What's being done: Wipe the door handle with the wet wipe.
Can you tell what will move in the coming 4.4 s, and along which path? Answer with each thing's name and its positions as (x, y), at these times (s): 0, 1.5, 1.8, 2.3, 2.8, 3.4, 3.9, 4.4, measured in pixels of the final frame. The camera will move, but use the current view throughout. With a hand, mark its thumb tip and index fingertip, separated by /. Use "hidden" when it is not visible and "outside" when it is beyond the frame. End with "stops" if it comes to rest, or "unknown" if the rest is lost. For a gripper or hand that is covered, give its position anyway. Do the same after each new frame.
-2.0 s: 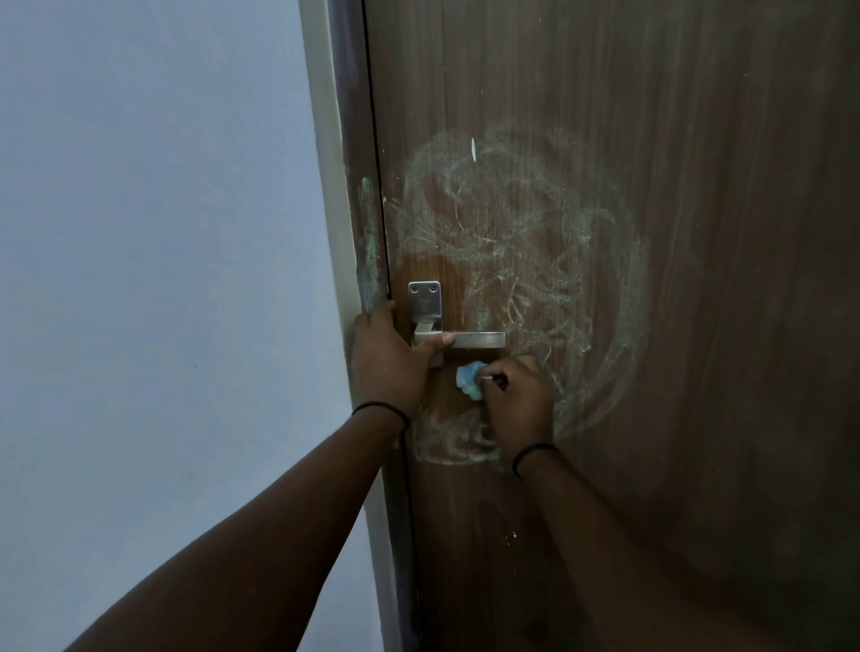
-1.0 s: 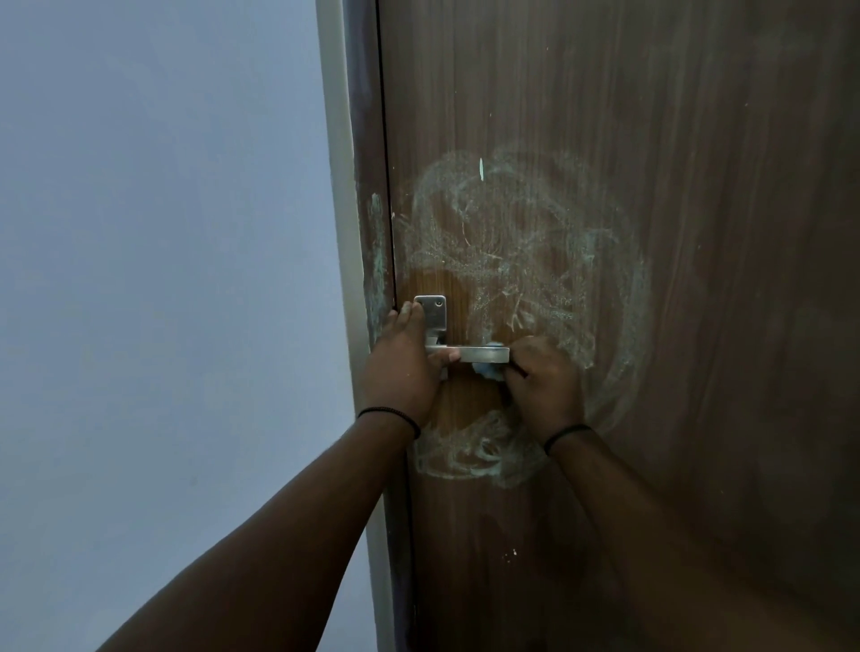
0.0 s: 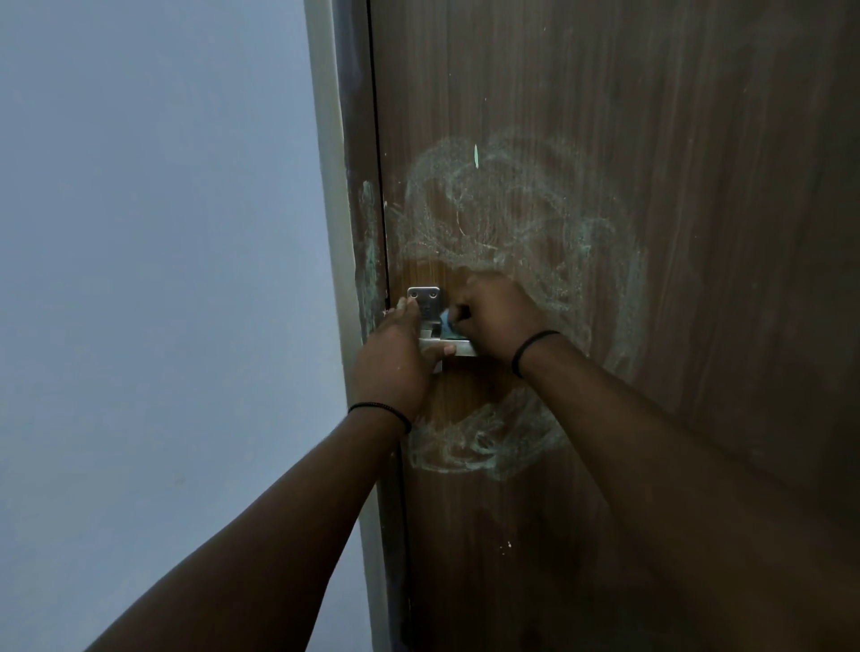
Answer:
blue-green wet wipe: (449, 323) (427, 284) (400, 285) (426, 283) (457, 353) (437, 349) (478, 342) (440, 384)
left hand: (448, 339)/(420, 298) (424, 398)/(431, 420) (415, 406)/(430, 413) (403, 399)/(423, 397) (393, 384)/(407, 383) (392, 347)/(397, 339) (409, 341)/(413, 333) (434, 388)/(437, 385)
right hand: (459, 323)/(456, 330) (440, 281)/(425, 279) (418, 288)/(398, 289) (437, 280)/(421, 278) (462, 330)/(454, 327) (447, 354)/(449, 337) (490, 353)/(487, 340) (454, 393)/(448, 370)

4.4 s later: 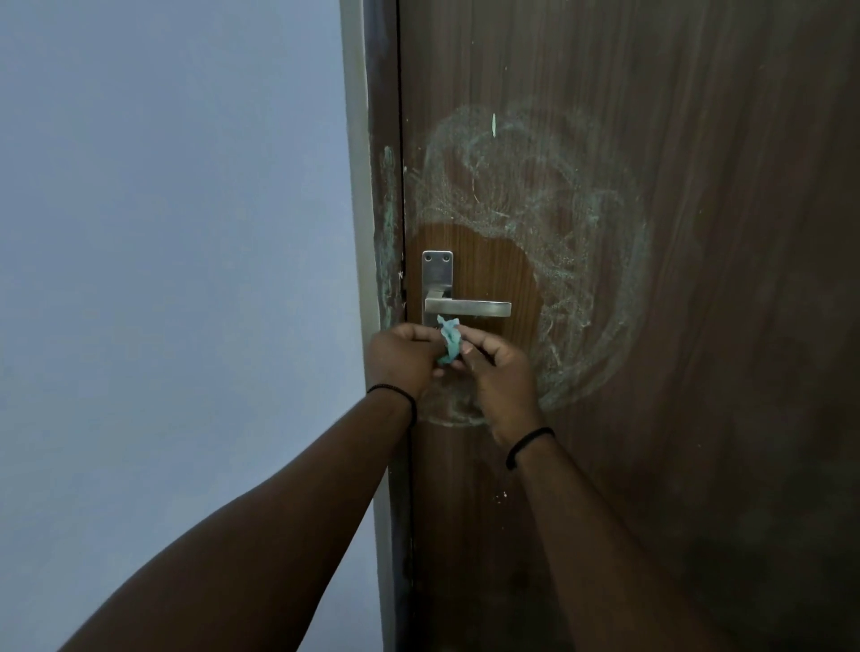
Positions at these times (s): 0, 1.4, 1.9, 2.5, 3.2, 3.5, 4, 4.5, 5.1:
blue-green wet wipe: (449, 340) (480, 310) (415, 291) (463, 337) (412, 306) (416, 226) (413, 300) (464, 350) (427, 200)
left hand: (444, 343)/(446, 340) (401, 320)/(411, 304) (399, 326)/(409, 310) (399, 352)/(414, 351) (413, 313)/(411, 304) (412, 232)/(416, 229) (409, 315)/(416, 305) (449, 357)/(458, 352) (439, 290)/(450, 281)
right hand: (461, 348)/(457, 328) (490, 325)/(487, 315) (441, 279)/(422, 279) (466, 346)/(472, 336) (423, 345)/(417, 320) (474, 387)/(458, 376) (469, 392)/(455, 384) (461, 351)/(460, 333) (445, 221)/(431, 196)

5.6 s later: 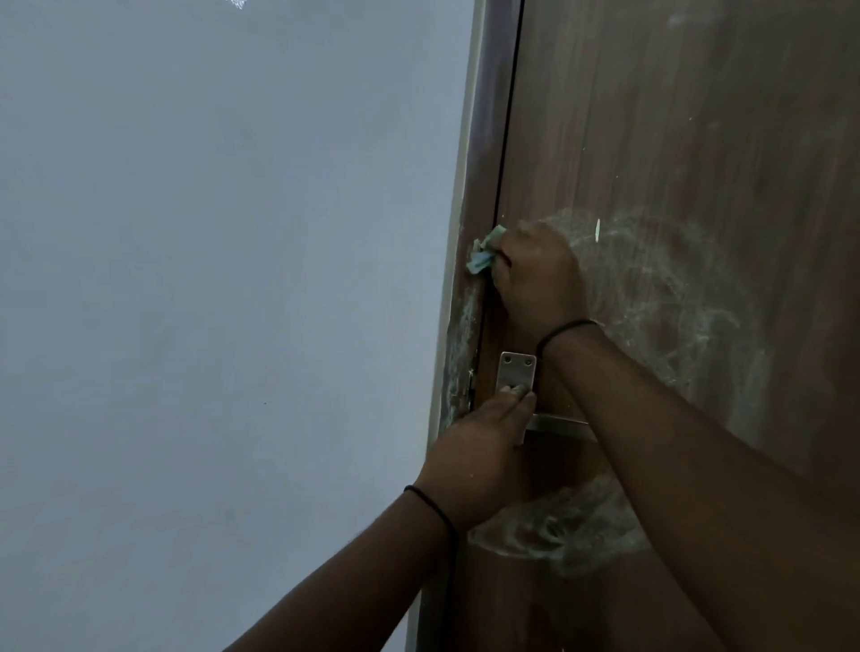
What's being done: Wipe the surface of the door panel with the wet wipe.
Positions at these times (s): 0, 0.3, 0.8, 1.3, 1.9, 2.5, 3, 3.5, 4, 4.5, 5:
blue-green wet wipe: (484, 251) (477, 273) (467, 242) (468, 243) (510, 318) (530, 268) (538, 205) (586, 230) (580, 254) (609, 278) (591, 335)
left hand: (527, 443)/(535, 384) (514, 442)/(524, 385) (504, 454)/(523, 391) (513, 454)/(523, 391) (513, 388)/(510, 333) (530, 390)/(510, 336) (530, 393)/(512, 335) (527, 386)/(512, 332) (523, 306)/(528, 241) (510, 304)/(530, 240) (509, 306)/(528, 238)
right hand: (509, 256)/(504, 254) (495, 272)/(489, 273) (491, 241)/(485, 244) (494, 240)/(486, 243) (530, 355)/(519, 328) (541, 318)/(535, 271) (524, 261)/(539, 208) (586, 285)/(594, 232) (582, 309)/(583, 255) (597, 330)/(610, 280) (591, 384)/(598, 335)

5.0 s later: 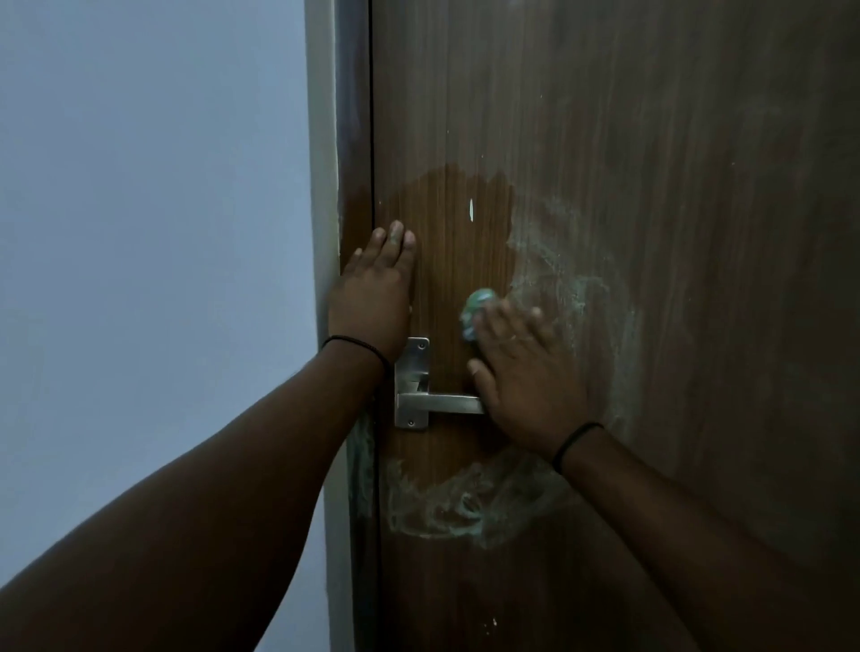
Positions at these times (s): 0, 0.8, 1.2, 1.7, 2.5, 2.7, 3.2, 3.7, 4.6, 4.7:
blue-green wet wipe: (476, 311) (474, 280) (489, 255) (505, 182) (447, 193) (480, 181) (564, 244) (545, 270) (552, 324) (519, 358)
left hand: (397, 291)/(405, 221) (429, 312)/(405, 232) (428, 310)/(405, 234) (433, 316)/(406, 239) (426, 309)/(405, 246) (423, 308)/(407, 251) (440, 341)/(435, 297) (439, 346)/(434, 295) (451, 358)/(438, 305) (454, 358)/(434, 305)
right hand: (477, 358)/(485, 310) (460, 329)/(472, 280) (483, 305)/(491, 257) (485, 230)/(506, 185) (451, 237)/(453, 190) (470, 234)/(476, 184) (555, 296)/(561, 249) (530, 320)/(536, 273) (534, 373)/(541, 326) (520, 409)/(512, 362)

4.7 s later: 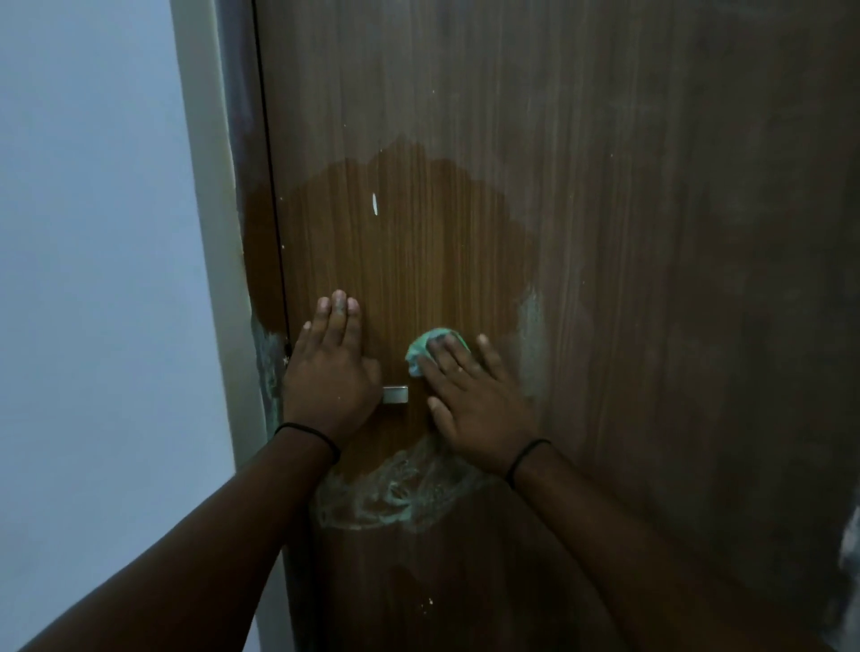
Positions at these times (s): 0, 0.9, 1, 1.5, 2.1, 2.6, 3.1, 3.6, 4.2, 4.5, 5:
blue-green wet wipe: (433, 348) (500, 241) (487, 266) (575, 267) (498, 361) (460, 341) (499, 390) (535, 364) (519, 381) (466, 401) (463, 384)
left hand: (367, 352)/(347, 301) (402, 359)/(382, 312) (402, 357)/(380, 311) (411, 366)/(392, 324) (410, 376)/(388, 332) (410, 379)/(389, 334) (409, 376)/(386, 334) (412, 380)/(389, 334) (412, 371)/(388, 333) stops
right hand: (435, 396)/(427, 352) (479, 288)/(493, 247) (482, 314)/(486, 270) (553, 307)/(575, 268) (493, 404)/(495, 362) (445, 387)/(450, 346) (497, 431)/(496, 392) (520, 405)/(529, 368) (519, 424)/(518, 386) (475, 445)/(469, 404) (450, 428)/(455, 387)

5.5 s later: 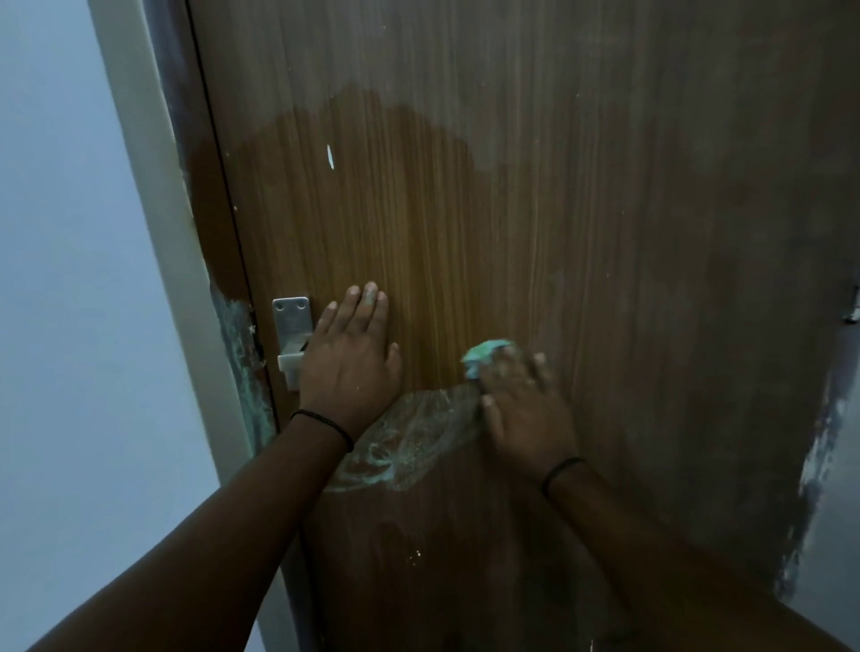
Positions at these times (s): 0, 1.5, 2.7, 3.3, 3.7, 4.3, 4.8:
blue-green wet wipe: (486, 356) (553, 267) (513, 373) (483, 366) (459, 394) (532, 378) (505, 392)
left hand: (394, 338)/(374, 289) (390, 346)/(382, 295) (403, 349)/(373, 303) (402, 352)/(378, 303) (382, 349)/(375, 306) (382, 351)/(357, 304) (379, 351)/(353, 306)
right hand: (491, 396)/(487, 358) (530, 308)/(548, 278) (508, 414)/(512, 377) (470, 409)/(476, 372) (453, 435)/(452, 396) (519, 415)/(533, 381) (495, 433)/(503, 394)

